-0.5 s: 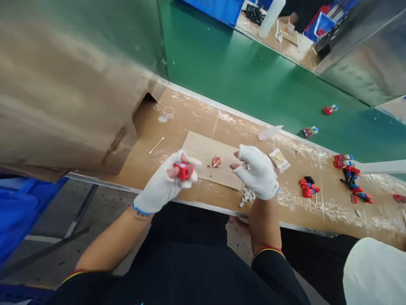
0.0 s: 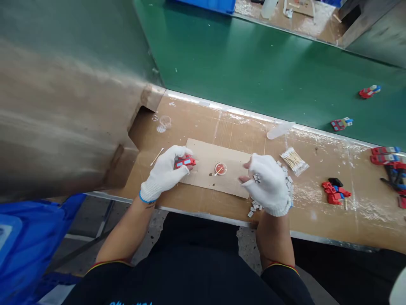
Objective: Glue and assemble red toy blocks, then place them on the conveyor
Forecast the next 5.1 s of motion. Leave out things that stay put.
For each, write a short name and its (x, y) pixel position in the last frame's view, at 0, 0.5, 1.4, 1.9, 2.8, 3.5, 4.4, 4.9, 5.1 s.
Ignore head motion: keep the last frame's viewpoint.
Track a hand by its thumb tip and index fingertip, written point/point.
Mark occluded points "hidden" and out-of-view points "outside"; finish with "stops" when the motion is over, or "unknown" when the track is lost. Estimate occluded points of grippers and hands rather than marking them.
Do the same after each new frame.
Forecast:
red toy block with blue windows: (185, 163) (194, 147) (190, 145) (190, 146) (193, 154) (198, 152) (215, 174) stops
glue-tipped cotton swab: (219, 171) (220, 171) (223, 170) (222, 170) (226, 171) (232, 170) (226, 177) stops
left hand: (191, 167)/(182, 159) (201, 152)/(192, 142) (183, 131)/(191, 138) (190, 139)/(190, 142) (199, 157)/(192, 150) (200, 165)/(199, 146) (214, 185)/(217, 172) (211, 186)/(213, 168) (208, 184)/(218, 167)
right hand: (239, 173)/(240, 173) (226, 166)/(223, 175) (225, 166)/(227, 174) (220, 167)/(222, 172) (222, 168)/(223, 173) (229, 167)/(235, 174) (222, 173)/(234, 187) (217, 173)/(228, 185) (219, 172)/(227, 182)

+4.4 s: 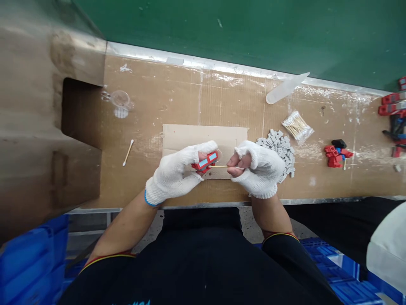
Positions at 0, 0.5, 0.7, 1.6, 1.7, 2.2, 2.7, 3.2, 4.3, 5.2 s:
red toy block with blue windows: (206, 162) (202, 162) (204, 161) (191, 159) (186, 157) (185, 154) (188, 170) (193, 204) (199, 206) (200, 216)
glue-tipped cotton swab: (220, 167) (219, 166) (217, 167) (220, 157) (215, 159) stops
small grey plastic plate: hidden hidden hidden hidden hidden hidden hidden hidden (201, 215) (199, 227)
left hand: (208, 175)/(208, 160) (204, 176)/(203, 156) (200, 175)/(209, 156) (194, 171)/(187, 154) (193, 169)/(184, 152) (193, 166)/(183, 153) (194, 183)/(184, 170) (200, 214)/(188, 204) (203, 216)/(203, 202) (201, 235)/(210, 203)
right hand: (214, 167)/(232, 178) (207, 168)/(224, 177) (209, 167)/(222, 172) (224, 165)/(222, 165) (246, 161)/(248, 152) (271, 133)/(270, 138) (280, 141)/(275, 145) (210, 225)/(216, 224) (196, 215)/(206, 204) (198, 226)/(197, 235)

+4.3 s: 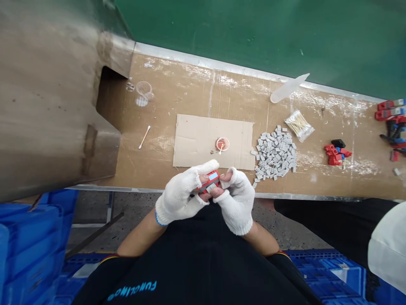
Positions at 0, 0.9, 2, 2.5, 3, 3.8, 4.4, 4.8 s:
red toy block with blue windows: (209, 181) (210, 190) (210, 188) (209, 189) (210, 193) (209, 189) stops
small grey plastic plate: (211, 188) (208, 199) (214, 195) (211, 195) (209, 200) hidden hidden hidden
left hand: (211, 195)/(213, 176) (210, 208)/(219, 181) (212, 197)/(219, 179) (213, 198)/(221, 180) (208, 204)/(224, 182) (213, 194)/(217, 180) (210, 198)/(216, 196) (206, 191)/(211, 193)
right hand: (208, 184)/(215, 181) (209, 196)/(207, 206) (215, 192)/(211, 201) (214, 193)/(209, 199) (213, 198)/(209, 206) (207, 191)/(208, 192) (209, 193)/(208, 194) (206, 192)/(204, 191)

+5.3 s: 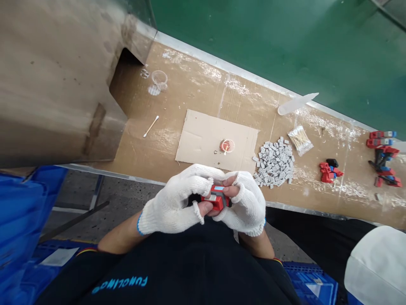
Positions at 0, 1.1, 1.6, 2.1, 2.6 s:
left hand: (214, 204)/(203, 207) (215, 205)/(208, 207) (214, 206)/(215, 203) (211, 194)/(207, 202) (208, 190)/(209, 203)
right hand: (202, 208)/(217, 191) (210, 209)/(218, 195) unknown

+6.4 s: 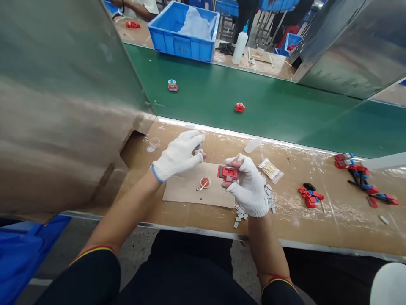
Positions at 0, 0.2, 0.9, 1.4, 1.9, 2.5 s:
red toy block with blue windows: (228, 174) (206, 175) (180, 166) (178, 164) (182, 163) (186, 175)
left hand: (202, 157)/(206, 146) (204, 182)/(206, 165) (177, 151)/(184, 159) (183, 163)/(179, 161) (181, 155)/(186, 159) (194, 181)/(189, 170)
right hand: (219, 181)/(228, 167) (201, 180)/(207, 168) (203, 187)/(202, 193) (211, 180)/(211, 185) (207, 182)/(207, 187) (204, 182)/(206, 186)

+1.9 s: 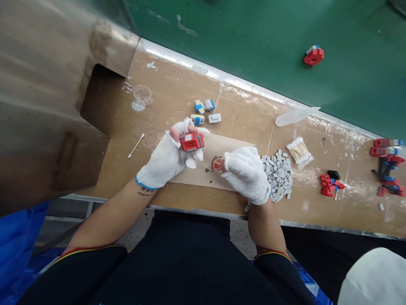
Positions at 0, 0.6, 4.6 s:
red toy block with blue windows: (192, 141) (197, 156) hidden
glue-tipped cotton swab: (221, 165) (219, 166) (251, 175)
left hand: (194, 131)/(196, 132) (207, 165)/(201, 149) unknown
right hand: (222, 165)/(222, 171) (220, 167)/(223, 172) (254, 176)/(258, 186)

